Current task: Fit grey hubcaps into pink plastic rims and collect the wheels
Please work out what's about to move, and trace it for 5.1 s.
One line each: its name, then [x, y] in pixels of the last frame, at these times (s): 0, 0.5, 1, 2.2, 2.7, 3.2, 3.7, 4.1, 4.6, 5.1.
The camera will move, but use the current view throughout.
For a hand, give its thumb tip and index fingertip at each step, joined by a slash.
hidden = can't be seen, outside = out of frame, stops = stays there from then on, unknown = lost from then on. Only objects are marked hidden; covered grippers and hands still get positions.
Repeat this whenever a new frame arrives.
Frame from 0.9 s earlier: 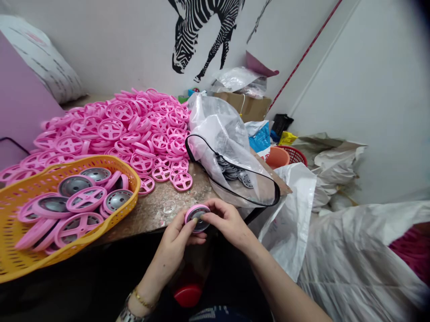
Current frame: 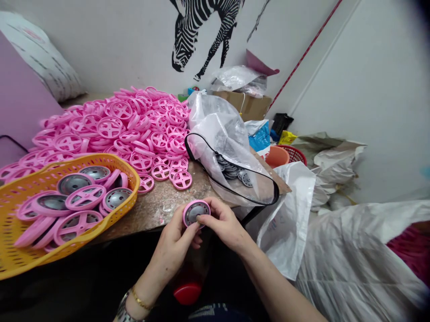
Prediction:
pink plastic rim: [197, 214] [153, 193] [78, 192] stops
grey hubcap: [197, 214] [154, 192] [77, 192] stops
pink plastic rim: [182, 180] [182, 180] [180, 179] [173, 203] [177, 205] [184, 206] [195, 207] [197, 210] [204, 217] [206, 224]
grey hubcap: hidden hidden hidden hidden hidden [244, 174] [216, 195] [198, 212] [204, 221] [206, 225]
left hand: [201, 223]/[199, 207] [163, 199]/[156, 189] [142, 193]/[142, 185] [178, 201]/[175, 197] [183, 203]/[179, 202] [190, 206]/[186, 205] [200, 208]/[196, 201] [201, 213]/[199, 205] [203, 216]/[206, 220] [210, 228]/[209, 215]
right hand: [199, 218]/[199, 211] [187, 193]/[184, 186] [178, 187]/[183, 170] [199, 183]/[197, 185] [245, 180]/[248, 164] [250, 176]/[249, 172] [223, 189]/[225, 193] [205, 207]/[205, 203] [206, 217]/[205, 221] [208, 213]/[207, 221]

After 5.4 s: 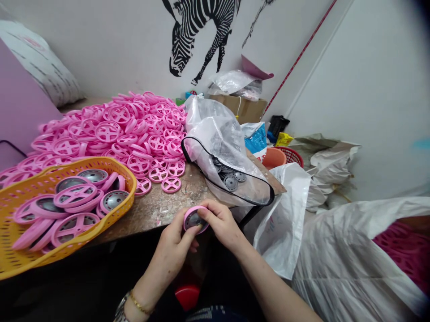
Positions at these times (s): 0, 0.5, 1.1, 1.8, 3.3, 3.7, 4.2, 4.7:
pink plastic rim: [196, 219] [134, 208] [39, 190] stops
grey hubcap: [196, 221] [133, 209] [37, 190] stops
pink plastic rim: [171, 184] [170, 185] [173, 211] [182, 212] [195, 217] [193, 216] [62, 181] [60, 184]
grey hubcap: hidden hidden hidden hidden [195, 221] [192, 218] [63, 185] [60, 185]
left hand: [201, 225]/[198, 211] [87, 182]/[58, 176] [175, 208]/[177, 205] [186, 210]/[183, 211] [195, 217]/[198, 216] [197, 225]/[195, 207] [91, 179]/[56, 170] [165, 205]/[160, 198]
right hand: [198, 208]/[196, 217] [176, 194]/[174, 191] [181, 210]/[185, 215] [230, 183]/[234, 185] [196, 216]/[198, 217] [192, 207]/[192, 214] [183, 188]/[180, 183] [177, 178]/[177, 179]

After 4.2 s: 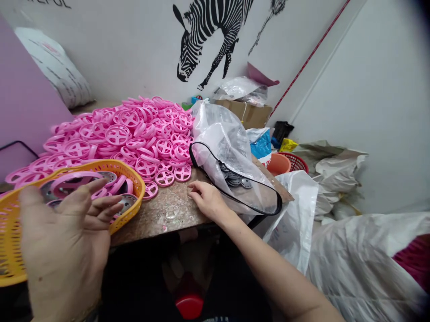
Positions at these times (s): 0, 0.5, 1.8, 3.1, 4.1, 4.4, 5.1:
pink plastic rim: [183, 173] [182, 177] [196, 222] [200, 221] [205, 220] [201, 224] [202, 221]
grey hubcap: hidden hidden hidden [213, 215] [204, 222] [201, 226] [202, 222]
left hand: [107, 184]/[75, 174] [175, 210]/[168, 202] [197, 218]/[193, 224] [198, 225]/[203, 221] [205, 225]/[204, 216] [202, 223]/[202, 221] [206, 230]/[199, 208]
right hand: [190, 193]/[187, 188] [184, 183]/[184, 183] [249, 177]/[248, 166] [222, 209]/[222, 213] [206, 227]/[203, 217] [205, 227]/[202, 222] [206, 221]/[203, 219]

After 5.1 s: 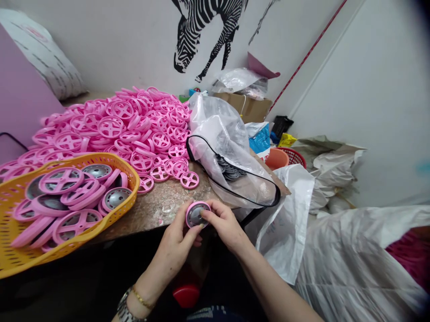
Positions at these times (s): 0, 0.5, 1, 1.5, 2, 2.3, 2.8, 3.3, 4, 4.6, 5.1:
pink plastic rim: [198, 215] [171, 198] [68, 192] stops
grey hubcap: [198, 216] [171, 198] [68, 193] stops
pink plastic rim: [189, 180] [189, 180] [188, 180] [186, 186] [179, 202] [182, 206] [192, 208] [197, 212] [204, 214] [196, 212] [160, 196]
grey hubcap: hidden hidden hidden hidden hidden [225, 162] [220, 183] [198, 210] [205, 219] [197, 214] [162, 195]
left hand: [201, 224]/[195, 202] [177, 204]/[163, 186] [155, 196]/[144, 182] [179, 195]/[173, 186] [182, 198]/[179, 202] [184, 203]/[181, 205] [194, 204]/[192, 207] [200, 212]/[198, 209] [202, 215]/[206, 216] [199, 218]/[196, 203] [171, 199]/[160, 186]
right hand: [201, 214]/[199, 213] [189, 197]/[187, 186] [187, 186]/[189, 184] [189, 186]/[190, 192] [228, 175]/[220, 172] [224, 169]/[220, 167] [230, 187]/[225, 184] [214, 213]/[198, 212] [208, 214]/[205, 216] [203, 217]/[198, 211] [203, 191]/[196, 181]

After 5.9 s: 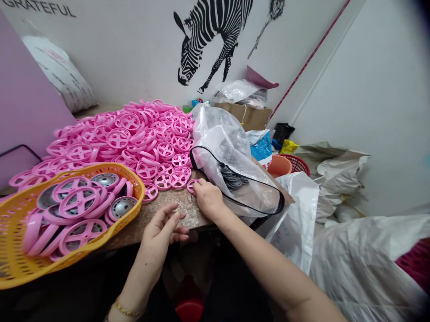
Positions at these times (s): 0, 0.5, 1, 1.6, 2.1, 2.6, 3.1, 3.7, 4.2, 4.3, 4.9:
pink plastic rim: [193, 186] [189, 216] [190, 218] [192, 220] [196, 220] [197, 222] [198, 223] [195, 225] stops
grey hubcap: hidden hidden hidden [235, 182] [236, 181] [235, 186] [236, 185] [238, 186] [221, 200] [212, 211] [201, 217]
left hand: [182, 212]/[177, 206] [191, 215]/[189, 216] [192, 218]/[187, 221] [193, 219]/[190, 221] [197, 218]/[195, 220] [199, 220]/[196, 223] [199, 220]/[195, 223] [196, 220]/[195, 226] [198, 217]/[195, 224] [198, 217]/[196, 223] [193, 216]/[195, 220]
right hand: [194, 191]/[194, 190] [192, 222]/[194, 224] [238, 185]/[235, 185] [241, 180]/[240, 181] [246, 178]/[243, 180] [243, 184]/[242, 186] [240, 186]/[240, 182] [244, 184]/[245, 179] [236, 206]/[230, 205] [229, 215]/[220, 217] [216, 224]/[207, 226]

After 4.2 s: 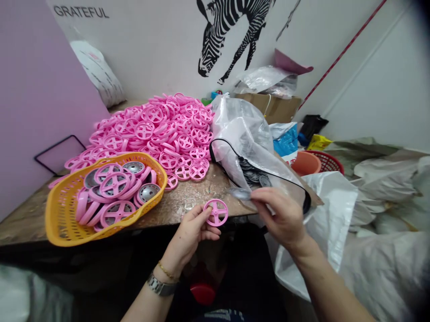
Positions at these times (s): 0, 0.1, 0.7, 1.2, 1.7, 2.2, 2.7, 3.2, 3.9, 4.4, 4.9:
pink plastic rim: [216, 212] [216, 212] [214, 213] [215, 211] [213, 210] [216, 213] [220, 216] [223, 216] [218, 219] [212, 213] [155, 201]
grey hubcap: [241, 193] [233, 203] [221, 208] [219, 211] [233, 205] [228, 212] [223, 216] [223, 217] [218, 224] [212, 215] [155, 201]
left hand: [216, 208]/[214, 214] [216, 208]/[214, 213] [212, 206]/[213, 210] [218, 211]/[215, 209] [204, 213]/[210, 210] [214, 215]/[208, 197] [219, 214]/[219, 207] [219, 216]/[224, 210] [217, 216]/[220, 221] [213, 218]/[214, 208] [117, 178]/[101, 173]
right hand: [257, 200]/[250, 199] [249, 209]/[239, 210] [234, 216]/[226, 217] [225, 217]/[227, 209] [236, 204]/[234, 206] [230, 209]/[234, 213] [224, 213]/[227, 210] [225, 217]/[222, 213] [221, 218]/[221, 222] [215, 205]/[214, 212] [202, 179]/[199, 177]

